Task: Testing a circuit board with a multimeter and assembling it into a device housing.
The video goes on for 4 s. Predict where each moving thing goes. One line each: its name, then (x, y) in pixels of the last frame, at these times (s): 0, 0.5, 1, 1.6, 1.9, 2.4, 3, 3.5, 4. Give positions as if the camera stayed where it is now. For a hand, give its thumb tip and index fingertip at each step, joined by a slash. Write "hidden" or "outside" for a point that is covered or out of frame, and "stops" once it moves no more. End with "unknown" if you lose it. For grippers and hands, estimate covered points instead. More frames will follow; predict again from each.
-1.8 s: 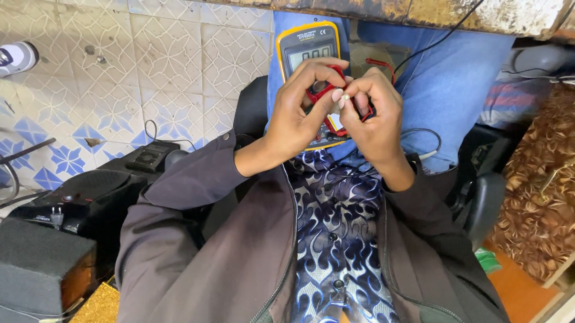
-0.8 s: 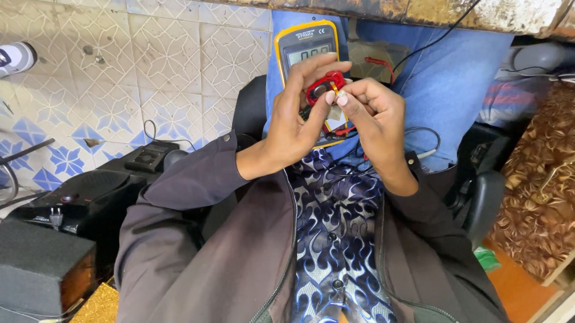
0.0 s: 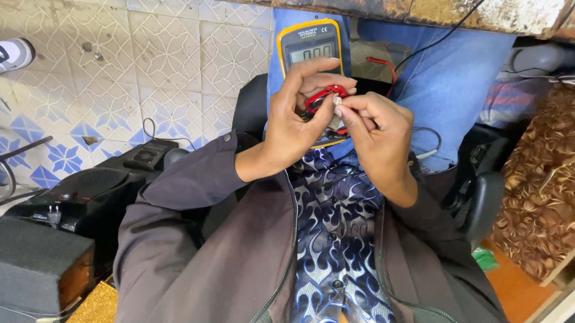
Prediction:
red device housing with circuit board: (331, 104) (326, 102) (325, 103) (324, 104) (323, 104) (323, 104) (328, 105) (330, 102) (303, 107)
left hand: (338, 94)/(336, 64) (332, 95)/(331, 74) (333, 97)/(335, 76) (329, 99)/(337, 79) (327, 99)/(334, 79) (322, 100)/(335, 78) (325, 103)/(338, 74) (330, 96)/(335, 75) (276, 113)/(297, 108)
right hand: (340, 105)/(339, 109) (337, 102)/(339, 107) (337, 104)/(340, 111) (336, 106)/(338, 111) (335, 107)/(337, 110) (335, 106)/(335, 111) (341, 105)/(342, 106) (340, 100)/(340, 101) (309, 105)/(313, 108)

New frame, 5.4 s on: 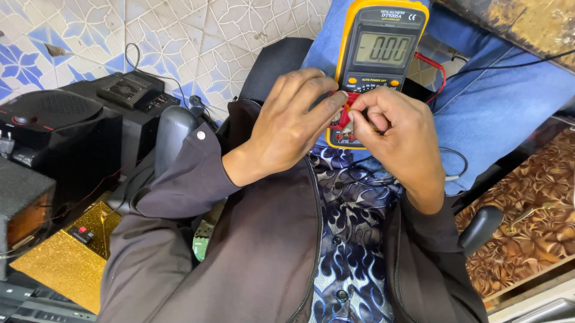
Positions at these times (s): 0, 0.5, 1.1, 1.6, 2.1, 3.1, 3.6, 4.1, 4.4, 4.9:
left hand: (338, 108)/(342, 94) (339, 106)/(338, 96) (333, 105)/(334, 94) (319, 91)/(324, 92) (326, 102)/(316, 107) (330, 102)/(317, 108) (326, 102)/(315, 109) (325, 106)/(314, 109) (327, 107)/(317, 108) (330, 106)/(317, 110)
right hand: (355, 111)/(358, 115) (346, 110)/(354, 98) (351, 96)/(355, 100) (349, 95)/(351, 102) (343, 98)/(348, 105) (340, 101)/(346, 107) (341, 103)/(347, 111) (341, 106)/(347, 115) (340, 108)/(350, 117) (342, 103)/(347, 101)

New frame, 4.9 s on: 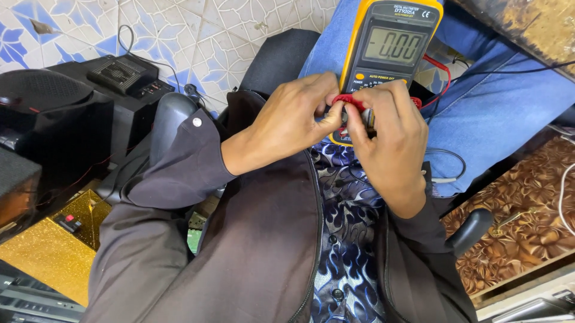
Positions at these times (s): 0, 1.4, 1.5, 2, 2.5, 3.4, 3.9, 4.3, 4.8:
red device housing with circuit board: (358, 110) (356, 127) (355, 127) (353, 129) (354, 132) (352, 138) (348, 141) (344, 147) (349, 147)
left hand: (339, 104)/(325, 107) (353, 128)/(369, 92) (349, 127)/(366, 89) (348, 130)/(363, 88) (350, 130)/(365, 90) (350, 132)/(365, 93) (348, 139)/(365, 100) (348, 141)/(366, 102) (352, 150)/(365, 107)
right hand: (351, 101)/(356, 99) (370, 97)/(381, 96) (371, 98)/(379, 97) (365, 104)/(375, 95) (373, 104)/(374, 97) (368, 103)/(369, 101) (368, 107)/(371, 108) (366, 109)/(374, 113) (372, 110)/(380, 104)

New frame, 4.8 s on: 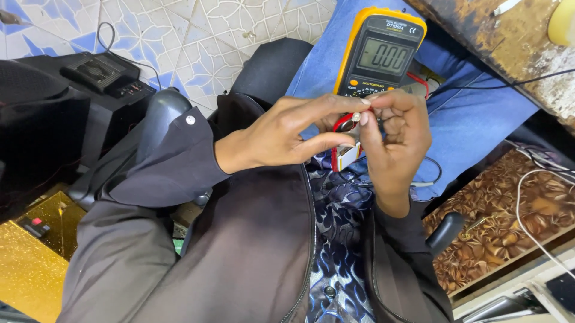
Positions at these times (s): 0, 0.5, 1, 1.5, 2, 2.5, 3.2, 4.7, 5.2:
red device housing with circuit board: (347, 144) (351, 149) (350, 150) (343, 145) (341, 138) (340, 139) (341, 140) (331, 116) (332, 116)
left hand: (351, 145)/(365, 105) (350, 151)/(364, 114) (350, 150)/(364, 115) (341, 125)/(360, 102) (345, 130)/(360, 105) (347, 134)/(359, 108) (350, 132)/(365, 107) (339, 88)/(366, 90) (339, 100)/(369, 85)
right hand: (368, 109)/(376, 104) (368, 115)/(378, 120) (369, 116)/(375, 117) (372, 121)/(378, 118) (372, 119)/(379, 117) (367, 119)/(379, 116) (366, 115)/(374, 114) (485, 4)/(468, 17) unknown

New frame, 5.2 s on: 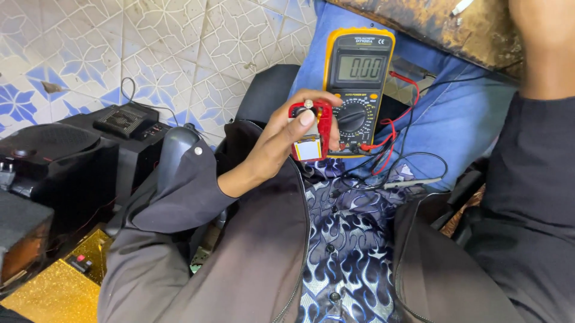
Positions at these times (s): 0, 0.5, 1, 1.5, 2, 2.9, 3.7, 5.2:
left hand: (311, 117)/(340, 99) (311, 116)/(339, 104) (305, 117)/(334, 98) (301, 115)/(332, 95) (303, 118)/(331, 97) (304, 123)/(333, 102) (303, 116)/(333, 106) (318, 127)/(329, 112)

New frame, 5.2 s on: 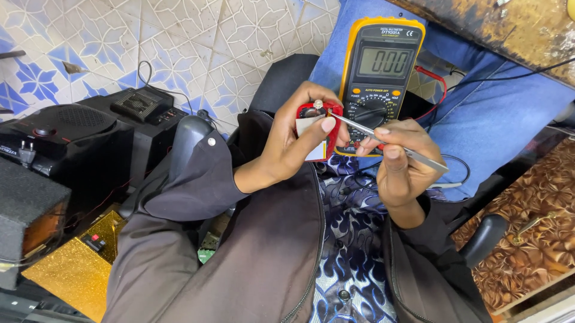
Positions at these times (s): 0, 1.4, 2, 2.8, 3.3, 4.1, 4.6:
red device housing with circuit board: (318, 131) (312, 130) (309, 130) (307, 129) (306, 130) (308, 145) (316, 137)
metal tweezers: (388, 142) (371, 162) (361, 165) (352, 167) (350, 169) (349, 175) (353, 169)
left hand: (332, 123)/(345, 108) (322, 115)/(331, 106) (322, 118)/(330, 107) (318, 116)/(328, 107) (319, 118)/(326, 110) (318, 123)/(322, 122) (327, 114)/(331, 115)
right hand: (393, 146)/(381, 136) (366, 167)/(362, 155) (357, 172)/(350, 155) (347, 174)/(341, 160) (345, 174)/(338, 160) (347, 172)/(337, 161) (352, 168)/(342, 156)

